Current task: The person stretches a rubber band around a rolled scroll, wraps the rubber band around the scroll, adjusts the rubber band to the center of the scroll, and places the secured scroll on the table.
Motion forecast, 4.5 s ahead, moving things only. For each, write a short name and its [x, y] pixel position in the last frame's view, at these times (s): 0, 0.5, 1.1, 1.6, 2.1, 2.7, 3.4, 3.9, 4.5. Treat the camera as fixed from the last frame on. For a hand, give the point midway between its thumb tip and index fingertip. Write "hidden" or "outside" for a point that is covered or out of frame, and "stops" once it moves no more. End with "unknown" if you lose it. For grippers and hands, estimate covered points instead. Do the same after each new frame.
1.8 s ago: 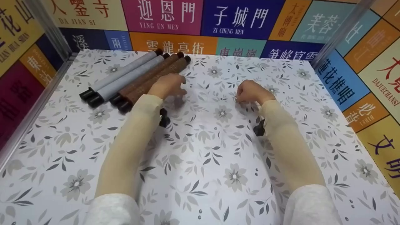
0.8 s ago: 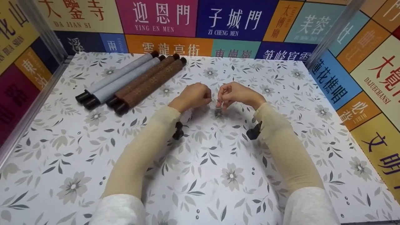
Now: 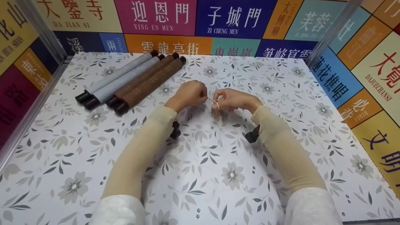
brown rolled scroll: [148, 83] [148, 83] [148, 83] [148, 83] [148, 83] [148, 79] [153, 84] [164, 90] [174, 89]
white rubber band: [215, 103] [219, 101] [222, 80] [219, 81] [212, 94] [215, 96] [217, 96] [223, 88] [220, 89]
left hand: [208, 95] [209, 93] [212, 97] [205, 94] [178, 82] [154, 80] [159, 86] [170, 85] [180, 81]
right hand: [218, 104] [218, 97] [220, 71] [217, 75] [213, 95] [215, 96] [216, 95] [224, 87] [220, 88]

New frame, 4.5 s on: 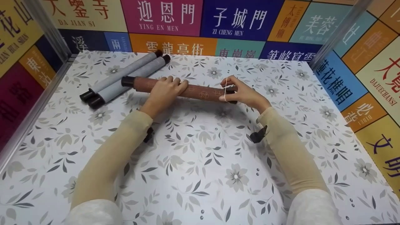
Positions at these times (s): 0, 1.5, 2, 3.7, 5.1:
white rubber band: [226, 90] [219, 91] [218, 84] hidden [232, 91]

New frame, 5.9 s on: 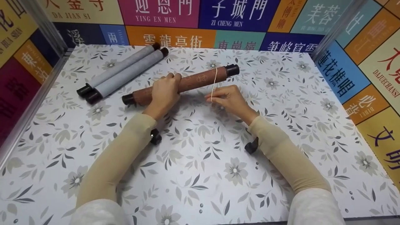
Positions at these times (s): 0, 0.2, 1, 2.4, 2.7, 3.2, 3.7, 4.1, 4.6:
brown rolled scroll: [181, 84] [181, 86] [182, 84] [177, 93] [173, 94] [167, 89] stops
white rubber band: [214, 84] [215, 87] [230, 88] [219, 113] [223, 121] [224, 113] [227, 107] stops
left hand: [180, 83] [181, 85] [181, 82] [182, 83] [182, 84] [176, 79] stops
right hand: [210, 97] [210, 100] [226, 81] [222, 99] [221, 115] [218, 105] [222, 91] stops

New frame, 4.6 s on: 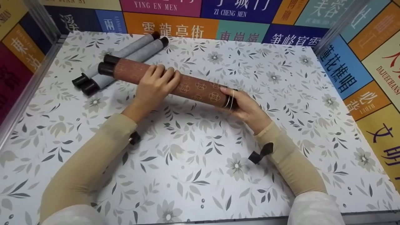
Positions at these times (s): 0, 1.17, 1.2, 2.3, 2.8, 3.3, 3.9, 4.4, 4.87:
brown rolled scroll: [169, 82] [172, 86] [172, 86] [171, 82] [169, 78] [173, 81] [178, 79] [189, 72] [208, 84]
white rubber band: [230, 100] [235, 110] [235, 110] [231, 91] [229, 76] [231, 74] [233, 63] [236, 35] [231, 22]
left hand: [178, 71] [184, 75] [183, 75] [176, 70] [172, 69] [175, 75] [179, 78] [191, 78] [222, 79]
right hand: [224, 87] [235, 112] [235, 111] [236, 79] [242, 74] [246, 71] [247, 58] [247, 57] [229, 50]

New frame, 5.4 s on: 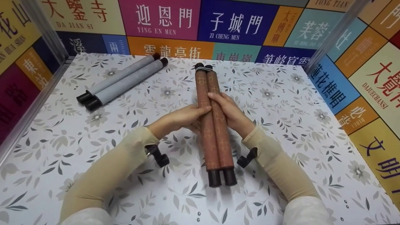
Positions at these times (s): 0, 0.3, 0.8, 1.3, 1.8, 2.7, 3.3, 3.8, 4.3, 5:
brown rolled scroll: [212, 120] [215, 127] [208, 135] [210, 134] [212, 129] [205, 136] [203, 136] [203, 134] [204, 132] [197, 136]
white rubber band: [205, 69] [206, 76] [201, 84] [201, 84] [208, 82] hidden hidden hidden [203, 82] [202, 86]
left hand: [215, 109] [206, 102] [200, 82] [201, 81] [202, 87] [210, 89] [212, 91] [212, 85] [209, 84] [208, 89]
right hand: [212, 92] [209, 99] [202, 107] [205, 107] [211, 102] [200, 109] [199, 106] [201, 102] [202, 101] [208, 83]

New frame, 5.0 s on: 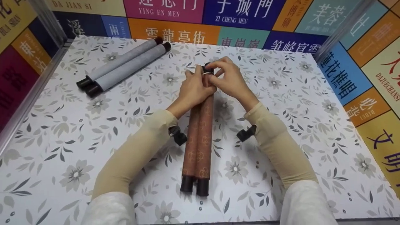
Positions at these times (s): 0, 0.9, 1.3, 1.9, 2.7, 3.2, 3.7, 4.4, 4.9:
brown rolled scroll: [201, 125] [196, 128] [199, 127] [201, 120] [211, 122] [213, 126] [218, 122] [215, 123] [216, 120]
white rubber band: [207, 73] [207, 78] [213, 78] [204, 68] [206, 71] [204, 74] [208, 74] [211, 76] [212, 81]
left hand: [213, 77] [211, 83] [214, 81] [209, 73] [207, 71] [197, 72] [200, 83] [212, 78] [209, 74]
right hand: [213, 70] [215, 76] [225, 76] [214, 82] [207, 88] [208, 96] [214, 94] [211, 93] [213, 90]

